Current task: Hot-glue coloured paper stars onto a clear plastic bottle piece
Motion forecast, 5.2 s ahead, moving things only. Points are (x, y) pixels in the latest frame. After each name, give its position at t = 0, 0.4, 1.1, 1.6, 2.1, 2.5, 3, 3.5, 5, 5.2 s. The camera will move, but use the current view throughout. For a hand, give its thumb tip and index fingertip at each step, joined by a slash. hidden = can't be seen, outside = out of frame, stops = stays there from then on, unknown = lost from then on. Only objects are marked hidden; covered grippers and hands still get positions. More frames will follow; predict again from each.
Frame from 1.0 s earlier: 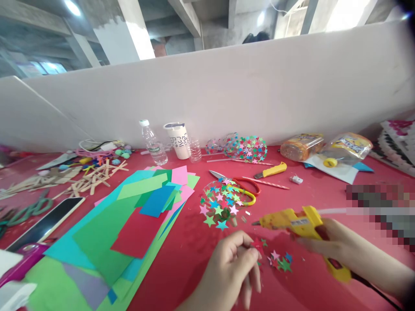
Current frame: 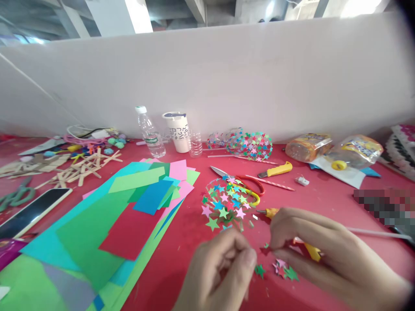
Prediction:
clear plastic bottle piece with paper stars: (225, 204) (228, 200) (229, 204) (230, 205) (228, 202) (232, 200) (225, 198) (223, 201) (218, 199) (218, 199)
red paper star: (251, 240) (247, 236) (248, 243) (246, 239) (245, 236) (235, 232) (229, 224) (228, 223) (226, 220) (226, 220)
left hand: (250, 251)/(255, 272) (237, 235)/(241, 221) (231, 236)/(242, 230) (232, 235)/(244, 232) (229, 230)/(240, 229) (226, 227)/(236, 231) (223, 224)/(230, 224) (206, 207)/(206, 209) (260, 268)/(270, 269) (257, 266)/(268, 263)
right hand: (274, 247)/(277, 255) (256, 228)/(253, 236) (261, 227)/(255, 240) (256, 230)/(253, 239) (256, 221)/(251, 232) (256, 223)/(247, 226) (255, 226)/(245, 225) (260, 226)/(250, 224) (294, 271)/(293, 276) (287, 265)/(286, 270)

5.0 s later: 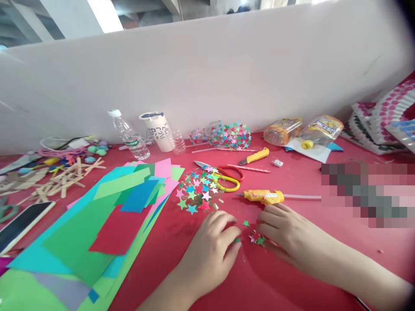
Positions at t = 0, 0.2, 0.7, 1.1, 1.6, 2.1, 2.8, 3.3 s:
yellow hot glue gun: (267, 198) (267, 198) (267, 198) (267, 198) (267, 198) (267, 198) (265, 184) (276, 212)
pink paper star: (252, 238) (252, 238) (252, 238) (250, 235) (247, 231) (248, 239) (224, 223) (246, 242)
left hand: (235, 241)/(244, 241) (234, 241)/(243, 237) (238, 243)/(245, 241) (238, 243)/(245, 239) (241, 237)/(244, 241) (247, 242)/(245, 253) (223, 226)/(222, 240) (242, 251)/(248, 265)
right hand: (266, 240)/(264, 244) (260, 236)/(259, 240) (257, 234)/(257, 240) (252, 237)/(253, 241) (253, 230)/(254, 236) (254, 231)/(260, 241) (274, 195)/(273, 202) (266, 232)/(266, 239)

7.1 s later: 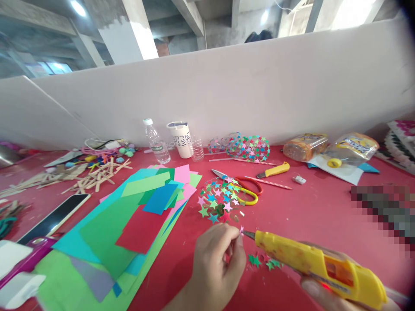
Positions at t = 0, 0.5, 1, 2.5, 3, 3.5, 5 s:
yellow hot glue gun: hidden (305, 228) hidden (286, 241) stops
pink paper star: (242, 231) (254, 239) (257, 245) (243, 221) (242, 226) (245, 225) (228, 213)
left hand: (235, 240)/(241, 253) (251, 241)/(254, 255) (251, 244)/(254, 257) (228, 222)/(235, 215) (227, 223)/(236, 220) (229, 220)/(238, 225) (226, 220)/(231, 220)

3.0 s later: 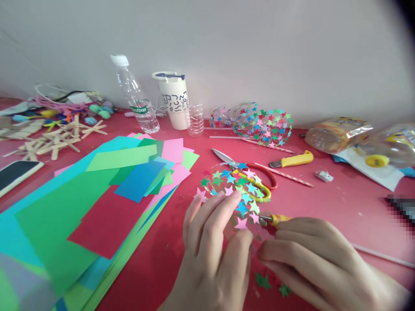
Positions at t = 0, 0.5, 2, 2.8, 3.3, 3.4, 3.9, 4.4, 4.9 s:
clear plastic bottle piece with paper stars: (230, 200) (233, 202) (226, 189) (224, 181) (227, 188) (228, 193) (226, 198) (220, 188) (225, 187)
pink paper star: (256, 244) (259, 242) (233, 218) hidden hidden hidden (240, 234) (207, 216) (209, 218)
left hand: (234, 238)/(251, 239) (238, 237)/(252, 246) (231, 234)/(241, 237) (225, 221)/(232, 229) (210, 218)/(220, 196) (186, 203)/(200, 184) (183, 188)/(191, 174) (197, 188)/(205, 182) (187, 190)/(181, 183)
right hand: (278, 259)/(265, 260) (279, 264)/(266, 263) (278, 255)/(263, 253) (277, 247)/(263, 243) (268, 210)/(259, 205) (264, 210)/(256, 207) (258, 202)/(251, 197) (240, 188)/(237, 169) (288, 196)/(279, 180)

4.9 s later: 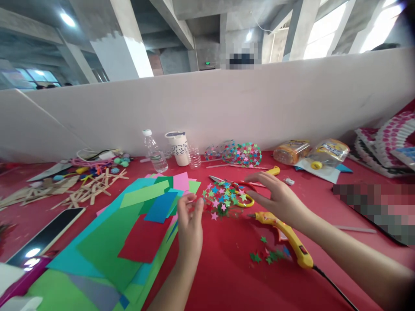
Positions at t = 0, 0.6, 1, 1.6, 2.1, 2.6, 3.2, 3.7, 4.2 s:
yellow hot glue gun: (280, 226) (280, 226) (280, 226) (280, 226) (280, 220) (286, 223) (298, 230) (293, 233) (291, 233)
green paper star: hidden (259, 257) (261, 253) (264, 249) (251, 238) (238, 228) (235, 223) (239, 227) (240, 226)
left hand: (200, 198)/(195, 197) (255, 243)/(245, 261) (258, 244)/(248, 259) (262, 248)/(262, 259) (253, 250)/(256, 261) (234, 229)/(236, 242) (233, 225)/(233, 239) (235, 229)/(237, 243) (237, 229)/(238, 244)
right hand: (249, 191)/(245, 185) (269, 256)/(270, 263) (265, 250)/(267, 262) (274, 238)/(273, 246) (280, 227)/(300, 237) unknown

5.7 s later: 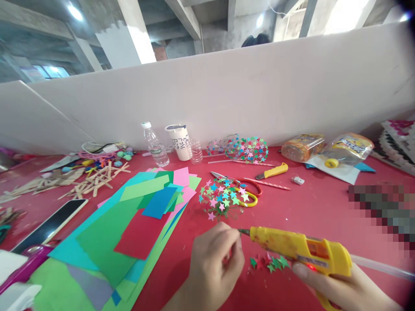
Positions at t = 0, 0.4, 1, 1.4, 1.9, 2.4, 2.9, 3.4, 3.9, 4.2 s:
yellow hot glue gun: (302, 250) (291, 237) (282, 226) (265, 219) hidden hidden hidden hidden hidden hidden
clear plastic bottle piece with paper stars: (222, 197) (222, 197) (222, 197) (222, 197) (225, 197) (225, 199) (228, 201) (230, 203) stops
green paper star: hidden (221, 222) (232, 225) (242, 243) (229, 222) (229, 220) (228, 220) (232, 225) stops
left hand: (235, 244)/(243, 253) (214, 223)/(219, 232) (226, 225)/(227, 238) (238, 237)/(240, 251) (214, 225)/(220, 215) (223, 220)/(227, 212) (221, 227)/(229, 217) (221, 227)/(230, 224) stops

